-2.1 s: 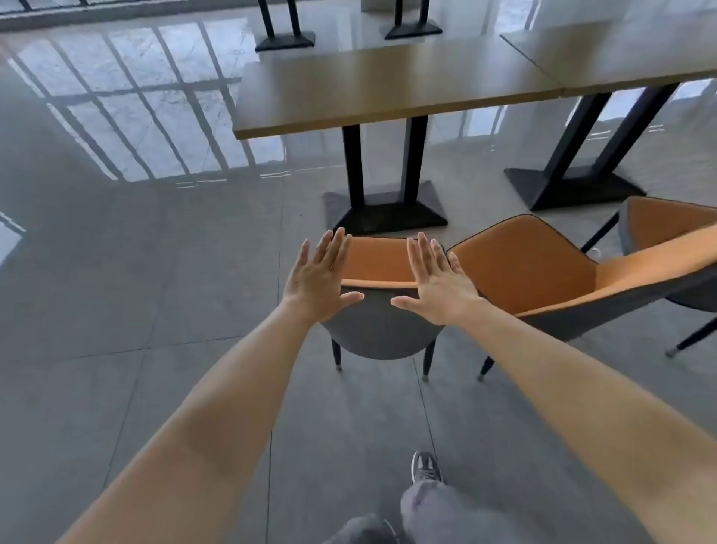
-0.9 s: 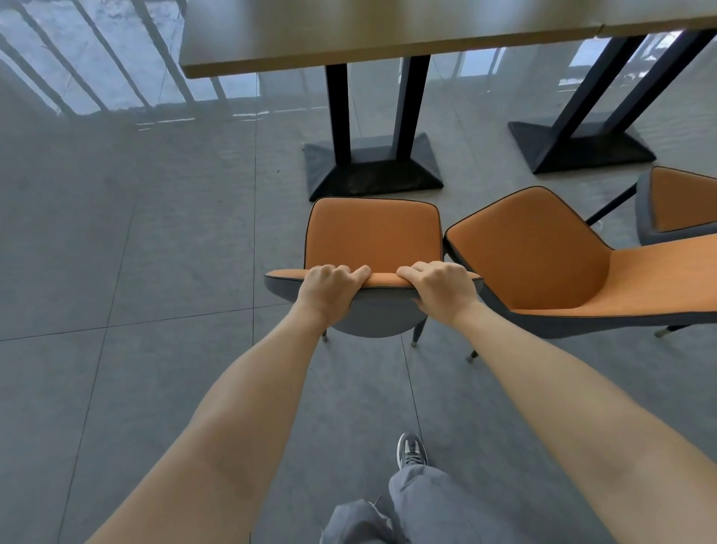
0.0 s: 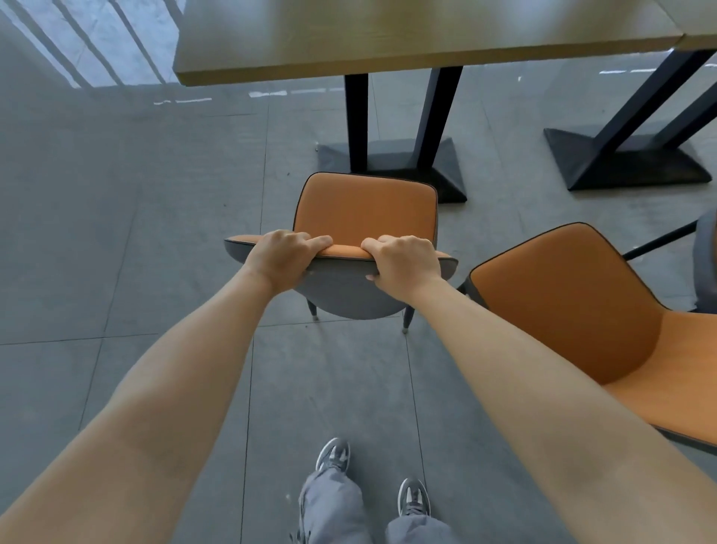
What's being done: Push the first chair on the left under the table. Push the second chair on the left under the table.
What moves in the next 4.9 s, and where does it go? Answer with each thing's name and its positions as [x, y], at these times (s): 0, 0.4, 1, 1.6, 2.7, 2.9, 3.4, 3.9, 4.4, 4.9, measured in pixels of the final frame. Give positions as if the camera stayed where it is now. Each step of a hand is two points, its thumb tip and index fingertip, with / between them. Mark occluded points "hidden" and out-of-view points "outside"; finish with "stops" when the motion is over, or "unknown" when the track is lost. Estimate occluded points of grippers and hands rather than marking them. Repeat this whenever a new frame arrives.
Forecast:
orange and gray chair: [616, 331] [616, 331] [616, 331] [616, 331] [616, 331] [616, 331] [624, 321] [616, 298] [622, 309] [622, 308]
left hand: [310, 260]/[325, 235] [300, 258]/[313, 234] [436, 254]/[411, 166] outside outside outside outside outside outside outside
right hand: [363, 263]/[362, 244] [346, 269]/[356, 246] [447, 269]/[509, 179] outside outside outside outside outside outside outside

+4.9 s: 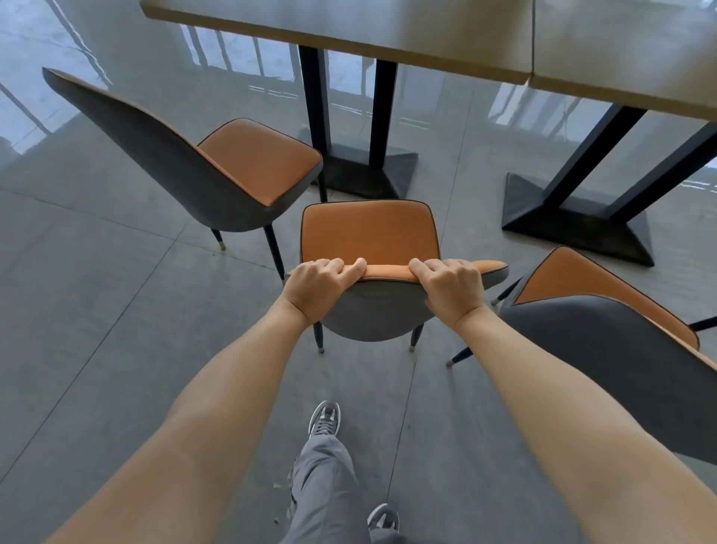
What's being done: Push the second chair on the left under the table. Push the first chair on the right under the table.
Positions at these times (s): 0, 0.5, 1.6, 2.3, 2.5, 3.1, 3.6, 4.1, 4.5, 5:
orange and gray chair: [379, 267] [376, 232] [368, 204] stops
orange and gray chair: [611, 331] [611, 331] [611, 331] [611, 331] [611, 331] [611, 331] [599, 347] [591, 343] [593, 328] [586, 280]
left hand: [344, 280]/[359, 256] [340, 216]/[353, 190] [371, 168]/[376, 132] [586, 175]/[603, 78] [709, 264]/outside outside [662, 372]/[695, 339] [631, 354]/[668, 345] [647, 337]/[684, 326] [637, 255]/[669, 243]
right hand: [427, 283]/[421, 272] [412, 222]/[408, 212] [406, 174]/[425, 135] [647, 185]/outside outside outside outside outside outside outside

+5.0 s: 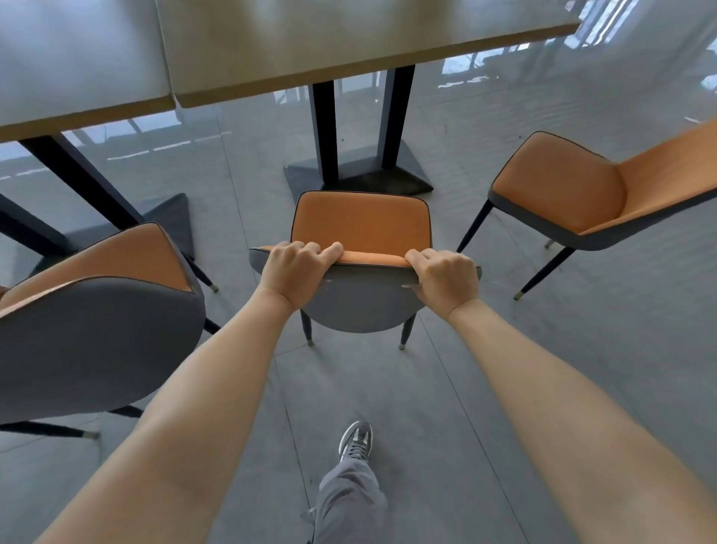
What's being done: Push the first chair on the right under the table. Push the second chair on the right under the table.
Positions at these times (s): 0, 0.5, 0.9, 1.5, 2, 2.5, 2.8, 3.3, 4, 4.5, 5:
orange and gray chair: [363, 258] [362, 229] [361, 230] [400, 233] stops
orange and gray chair: [599, 200] [599, 200] [599, 200] [599, 200] [599, 200] [599, 200] [599, 200] [599, 200] [614, 178] [618, 169] [628, 168]
left hand: [310, 278]/[323, 254] [308, 229]/[319, 207] [342, 229]/[333, 177] [446, 133]/[424, 47] [707, 108]/[699, 22] outside outside outside outside outside outside
right hand: [411, 292]/[418, 272] [402, 245]/[408, 223] [392, 230]/[405, 189] [500, 141]/[552, 73] outside outside outside outside outside outside outside

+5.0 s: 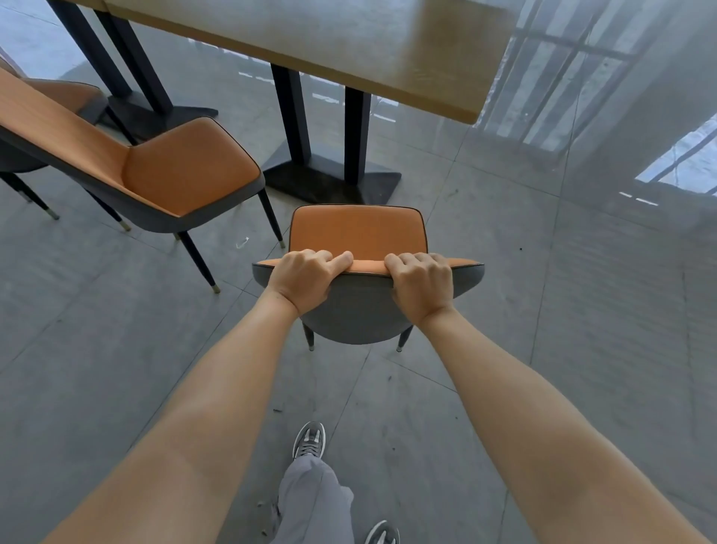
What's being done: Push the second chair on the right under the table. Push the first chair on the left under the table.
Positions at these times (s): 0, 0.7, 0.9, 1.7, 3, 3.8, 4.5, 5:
orange and gray chair: [362, 271] [353, 238] [355, 240] [361, 243] [366, 228] stops
left hand: [317, 287]/[335, 261] [303, 209]/[316, 196] [306, 214]/[316, 200] [323, 232]/[332, 219] outside outside outside outside
right hand: [399, 276]/[395, 281] [373, 223]/[370, 214] [372, 228]/[370, 218] [385, 246]/[383, 231] outside outside outside outside

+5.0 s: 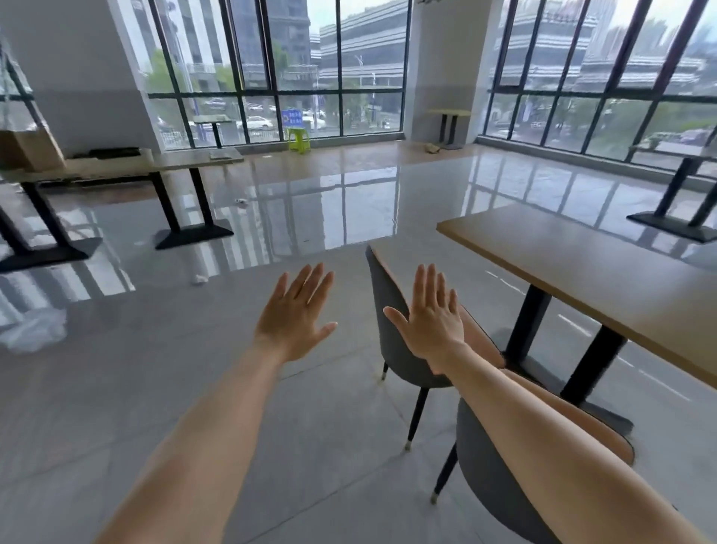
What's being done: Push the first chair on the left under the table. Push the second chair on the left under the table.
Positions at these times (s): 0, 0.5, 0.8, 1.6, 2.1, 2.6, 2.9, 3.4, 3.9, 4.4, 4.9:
orange and gray chair: [403, 337] [403, 337] [403, 337] [415, 314] [417, 317] [423, 321] [425, 324] stops
left hand: [340, 315]/[328, 263] [343, 253]/[347, 221] [362, 249]/[374, 223] [374, 267]/[382, 266] [380, 270]/[383, 268] [385, 267]/[390, 265] [384, 267]/[391, 266] [397, 258]/[412, 245] [419, 265]/[432, 239] [496, 363]/[523, 323] [555, 429]/[581, 387]
right hand: [385, 305]/[420, 262] [370, 248]/[396, 229] [372, 249]/[398, 237] [381, 278]/[392, 276] [391, 278]/[400, 272] [395, 277]/[404, 273] [393, 277]/[404, 274] [398, 263]/[421, 255] [431, 275]/[460, 261] [514, 373]/[572, 363] [564, 427]/[626, 417]

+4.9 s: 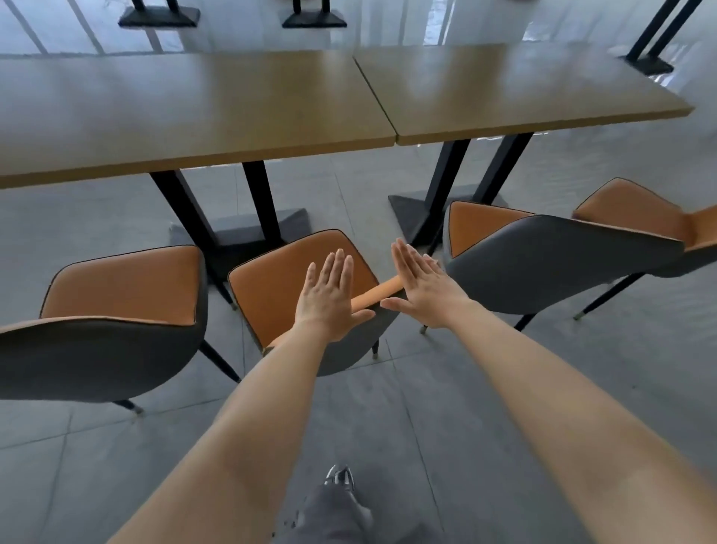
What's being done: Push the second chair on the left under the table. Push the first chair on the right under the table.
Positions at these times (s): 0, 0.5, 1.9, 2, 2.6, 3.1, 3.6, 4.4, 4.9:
left hand: [374, 305]/[348, 250] [350, 326]/[338, 300] [329, 323]/[327, 289] [322, 319]/[321, 286] [314, 305]/[300, 286] [347, 268]/[326, 234] [504, 217]/[487, 162] [594, 244]/[588, 194] [579, 237]/[565, 230]
right hand: [380, 297]/[394, 242] [384, 307]/[375, 273] [377, 323]/[391, 299] [370, 322]/[386, 298] [356, 311]/[373, 285] [365, 274]/[369, 235] [564, 241]/[597, 197] [640, 236]/[668, 197] [620, 251]/[604, 219]

